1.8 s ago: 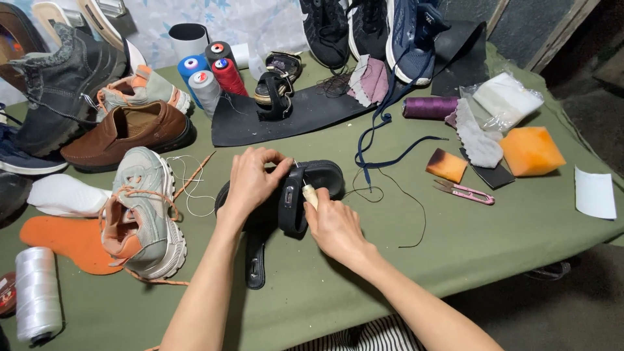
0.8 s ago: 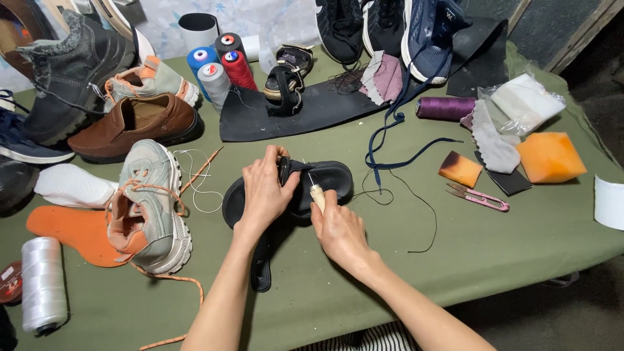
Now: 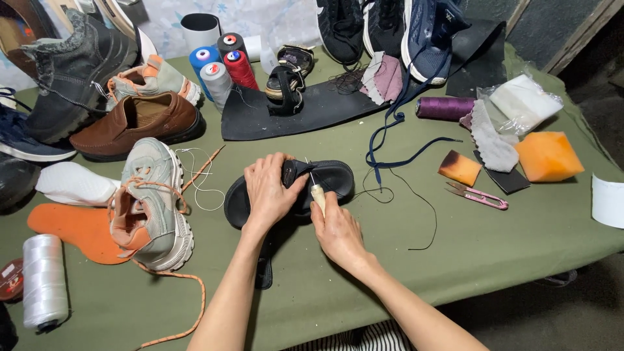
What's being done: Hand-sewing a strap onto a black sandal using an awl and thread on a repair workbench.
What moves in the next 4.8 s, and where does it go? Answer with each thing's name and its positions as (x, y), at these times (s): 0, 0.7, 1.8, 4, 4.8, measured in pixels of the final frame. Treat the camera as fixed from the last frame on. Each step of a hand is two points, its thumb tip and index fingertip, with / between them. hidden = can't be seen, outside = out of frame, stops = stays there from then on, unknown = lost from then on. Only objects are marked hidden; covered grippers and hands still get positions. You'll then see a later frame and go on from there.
wooden-handled awl: (318, 195) (321, 208) (330, 219) (330, 219) (327, 213)
length of black thread: (409, 188) (409, 188) (405, 184) (466, 172) (428, 209)
left hand: (305, 180)/(291, 164) (311, 194)/(297, 176) (309, 196)/(296, 179) (313, 200)/(304, 176) (311, 200)/(303, 175)
right hand: (313, 205)/(321, 208) (316, 217)/(322, 222) (345, 215)/(342, 214) (590, 125)/(582, 130) (323, 228)/(327, 217)

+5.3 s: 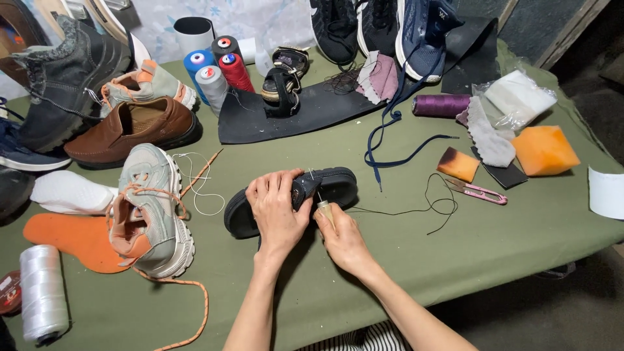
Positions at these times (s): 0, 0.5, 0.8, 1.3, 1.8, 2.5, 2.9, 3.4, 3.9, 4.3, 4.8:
left hand: (309, 198)/(301, 174) (307, 198)/(299, 173) (308, 196)/(299, 172) (307, 197)/(300, 173) (303, 191)/(299, 171) (303, 196)/(298, 178) (303, 189)/(297, 180) (309, 196)/(296, 182) (307, 202)/(296, 184) stops
right hand: (322, 213)/(321, 224) (322, 207)/(308, 217) (324, 205)/(310, 213) (318, 211)/(318, 219) (318, 207)/(311, 219) (319, 210)/(312, 222) (319, 213)/(315, 226) (319, 212)/(314, 225) (323, 217)/(324, 228) stops

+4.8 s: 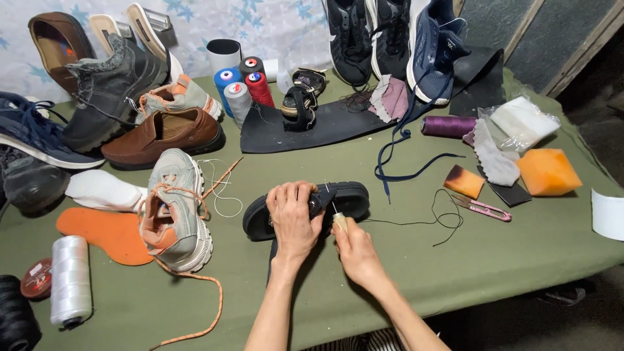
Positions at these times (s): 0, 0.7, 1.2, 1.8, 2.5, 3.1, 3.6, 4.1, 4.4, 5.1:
right hand: (338, 224)/(336, 236) (338, 226)/(334, 241) (336, 229)/(338, 243) (335, 235)/(344, 239) (338, 225)/(336, 244) (337, 230)/(335, 247) (338, 237)/(345, 247) (338, 232)/(335, 248) (339, 231)/(335, 248) (343, 229)/(336, 244)

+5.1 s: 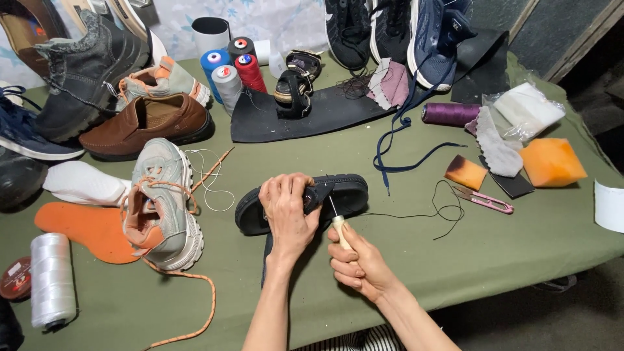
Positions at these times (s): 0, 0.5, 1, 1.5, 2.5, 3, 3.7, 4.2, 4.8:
black strap sandal: (310, 200) (310, 201) (310, 199) (310, 199) (306, 191) (297, 210) (294, 223) (291, 227) (290, 228)
wooden-handled awl: (340, 227) (339, 226) (338, 227) (338, 224) (374, 265) (345, 230) (333, 202) (326, 196) (325, 197)
left hand: (320, 198)/(310, 187) (320, 197)/(310, 187) (319, 197)/(310, 186) (319, 198)/(309, 185) (300, 182)/(293, 168) (294, 187)/(295, 177) (303, 199)/(294, 189) (300, 198)/(304, 187) (299, 199)/(300, 188)
right hand: (342, 224)/(335, 240) (337, 231)/(338, 246) (340, 226)/(331, 242) (336, 226)/(332, 243) (379, 263)/(378, 279) (341, 226)/(333, 248) (339, 206)/(343, 206) (333, 195)/(340, 197) (332, 194)/(339, 194)

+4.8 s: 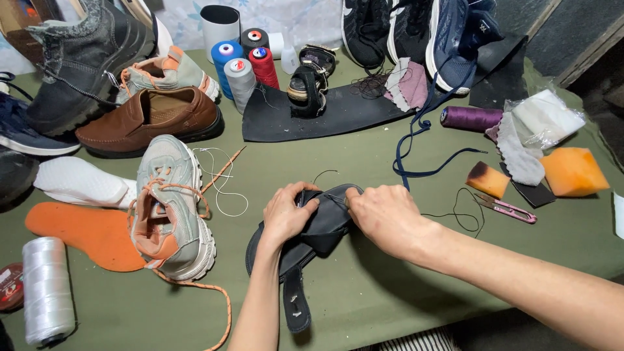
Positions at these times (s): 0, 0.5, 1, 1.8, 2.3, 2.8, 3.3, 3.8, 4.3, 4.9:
black strap sandal: (306, 234) (307, 235) (311, 236) (316, 238) (315, 237) (314, 237) (322, 244) (344, 246) (342, 254) (325, 244)
wooden-handled awl: (346, 203) (341, 204) (345, 202) (339, 207) (340, 199) (338, 199) (367, 232) (386, 279) (389, 291) (380, 287)
left hand: (317, 203)/(316, 192) (316, 202)/(316, 191) (318, 203)/(316, 194) (318, 205)/(317, 198) (318, 205)/(316, 197) (317, 205)/(316, 198) (327, 215)/(324, 205) (361, 256)/(361, 245) (368, 260)/(364, 250) (337, 265)/(337, 223)
right hand: (355, 201)/(360, 200) (355, 208)/(362, 209) (354, 211)/(364, 223) (353, 217)/(358, 219) (346, 194)/(356, 216) (346, 195)/(364, 216) (363, 238)/(373, 250) (388, 282)/(376, 292) (384, 297)/(380, 303) (374, 295)/(370, 297)

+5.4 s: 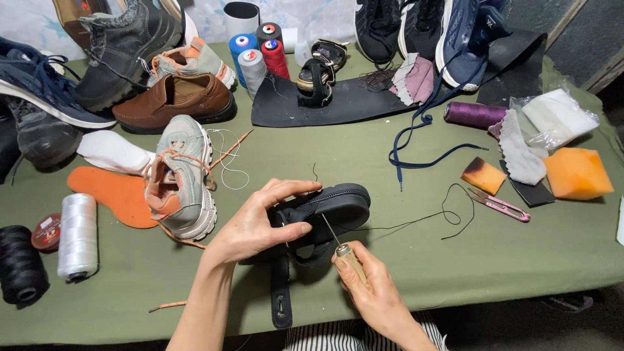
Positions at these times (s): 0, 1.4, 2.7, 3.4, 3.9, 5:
black strap sandal: (304, 216) (311, 228) (315, 215) stops
wooden-handled awl: (346, 255) (345, 250) (355, 247) (359, 244) (359, 241) (348, 235)
left hand: (309, 227)/(320, 187) (340, 180)/(350, 169) (331, 218)/(319, 191) (327, 212)/(322, 206) (326, 206)/(323, 201) (323, 202)/(329, 194)
right hand: (338, 259)/(337, 268) (338, 253)/(333, 262) (348, 251)/(343, 256) (354, 245)/(346, 255) (353, 242)/(351, 238) (343, 235)/(336, 246)

